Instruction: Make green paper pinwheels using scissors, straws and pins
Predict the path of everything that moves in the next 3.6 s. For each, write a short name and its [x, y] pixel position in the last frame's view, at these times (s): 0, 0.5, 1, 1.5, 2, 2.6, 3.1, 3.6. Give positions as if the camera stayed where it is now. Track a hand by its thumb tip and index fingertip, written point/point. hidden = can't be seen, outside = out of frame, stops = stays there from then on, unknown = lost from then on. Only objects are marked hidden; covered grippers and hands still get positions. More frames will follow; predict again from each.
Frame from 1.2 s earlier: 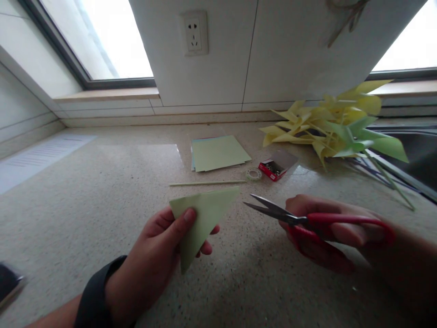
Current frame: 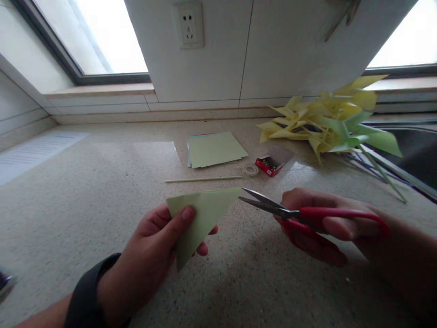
folded green paper sheet: [199, 215] [207, 223] [208, 226] [213, 235] [212, 236] [214, 241] [212, 237] [215, 240]
red-handled scissors: [307, 219] [315, 223] [320, 230] [322, 237] [320, 237] [319, 238] [319, 239] [311, 241]
left hand: [198, 209]/[204, 212] [196, 224]/[204, 225] [201, 230]/[210, 234] [204, 239]/[220, 244] [205, 239]/[224, 247] [206, 248]/[225, 249] [209, 244]/[225, 248] [210, 247]/[228, 256]
right hand: [340, 230]/[317, 251] [351, 237]/[330, 252] [364, 248]/[331, 259] [356, 262]/[339, 265] [370, 260]/[342, 262] [369, 273]/[339, 261] [362, 269]/[334, 261] [349, 278]/[328, 267]

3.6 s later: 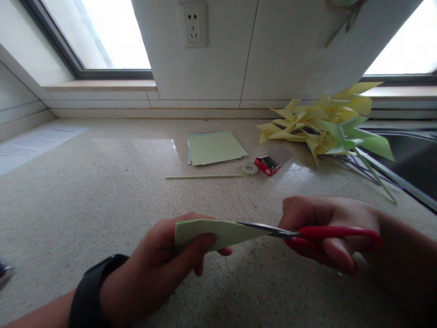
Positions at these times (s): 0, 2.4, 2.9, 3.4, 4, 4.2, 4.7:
folded green paper sheet: [216, 233] [223, 248] [235, 250] [238, 253] stops
red-handled scissors: [307, 235] hidden hidden [302, 261] stops
left hand: [211, 240]/[229, 248] [212, 252]/[234, 229] [216, 256]/[244, 233] [219, 264]/[248, 245] [222, 263]/[250, 249] [221, 261]/[250, 248] [220, 260]/[247, 247]

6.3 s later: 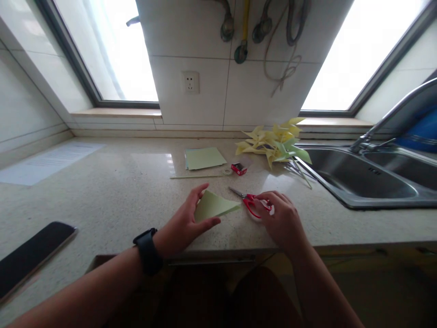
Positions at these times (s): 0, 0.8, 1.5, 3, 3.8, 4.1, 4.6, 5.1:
folded green paper sheet: [214, 206] [225, 219] [220, 252] [222, 272] [223, 220] [221, 224] [224, 226] [225, 231]
left hand: [219, 219]/[209, 185] [220, 226]/[215, 214] [224, 253]/[226, 231] [228, 265]/[232, 246] [225, 224]/[225, 207] [222, 222]/[222, 206] [221, 221]/[225, 212] [222, 226]/[223, 228]
right hand: [253, 202]/[254, 203] [233, 224]/[239, 213] [259, 284]/[244, 247] outside/[245, 273] [238, 229]/[245, 207] [241, 227]/[253, 200] [241, 232]/[235, 217] [245, 233]/[239, 228]

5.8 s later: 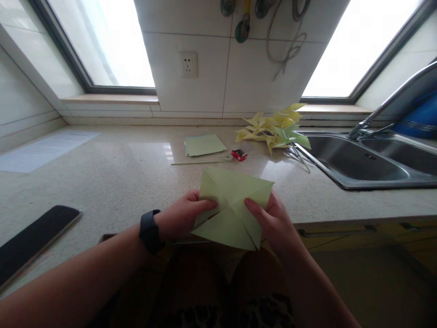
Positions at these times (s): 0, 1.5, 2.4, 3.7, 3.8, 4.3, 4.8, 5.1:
folded green paper sheet: [231, 207] [221, 210] [222, 208] [231, 228] [232, 228] [229, 206] [224, 206] [227, 214]
left hand: [219, 206]/[225, 204] [226, 235]/[225, 209] [228, 257]/[220, 207] [209, 241]/[223, 235] [208, 241]/[222, 234] [204, 213]/[214, 193] [215, 235]/[218, 217] [211, 230]/[219, 223]
right hand: [246, 199]/[246, 187] [230, 231]/[227, 207] [232, 227]/[232, 205] [249, 241]/[244, 226] [257, 234]/[246, 225] [253, 214]/[250, 199] [243, 222]/[241, 212] [242, 229]/[236, 219]

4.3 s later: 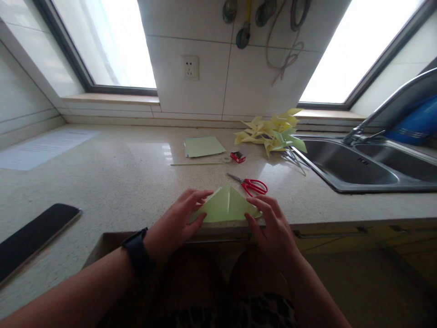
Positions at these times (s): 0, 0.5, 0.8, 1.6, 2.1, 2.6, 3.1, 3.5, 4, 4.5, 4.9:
folded green paper sheet: [227, 207] [223, 206] [225, 214] [227, 239] [232, 243] [229, 254] [227, 254] [228, 256] [222, 243] [217, 232] [210, 224]
left hand: [204, 213]/[213, 194] [214, 235]/[217, 217] [209, 230]/[218, 223] [218, 243]/[228, 230] [226, 245]/[239, 240] [223, 248]/[230, 249] [222, 244]/[224, 248] [222, 238]/[223, 243] [219, 221]/[219, 228] [213, 211]/[212, 218] [208, 208]/[206, 214]
right hand: [251, 214]/[248, 200] [241, 222]/[239, 212] [240, 229]/[234, 219] [242, 244]/[235, 243] [238, 243]/[234, 236] [235, 246]/[236, 251] [232, 241]/[234, 250] [230, 235]/[231, 242] [233, 215]/[230, 218] [252, 188]/[251, 185] [245, 190]/[243, 187]

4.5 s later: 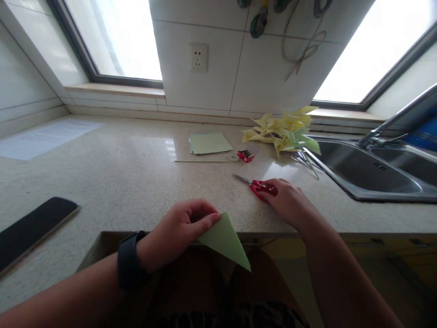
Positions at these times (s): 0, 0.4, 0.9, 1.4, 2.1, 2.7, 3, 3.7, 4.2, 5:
folded green paper sheet: [225, 240] [217, 229] [214, 231] [214, 231] [216, 231] [215, 231] [215, 231] [215, 232] [215, 233] [217, 223]
red-handled scissors: [258, 187] [256, 186] [244, 214] [242, 216] [241, 215] [240, 215] [240, 215] [240, 215] [240, 215] [245, 189]
left hand: [221, 216]/[219, 223] [214, 211]/[213, 217] [212, 211]/[212, 214] [211, 213]/[214, 213] [211, 213]/[214, 213] [211, 213]/[214, 212] [211, 213]/[214, 212] [212, 213]/[214, 212] [212, 212]/[213, 213] [210, 204]/[210, 201]
right hand: [261, 190]/[260, 187] [255, 193]/[252, 189] [241, 230]/[246, 219] [237, 229]/[240, 219] [237, 228]/[243, 220] [237, 229]/[241, 220] [238, 229]/[241, 220] [237, 228]/[242, 221] [238, 228]/[242, 221] [243, 194]/[250, 192]

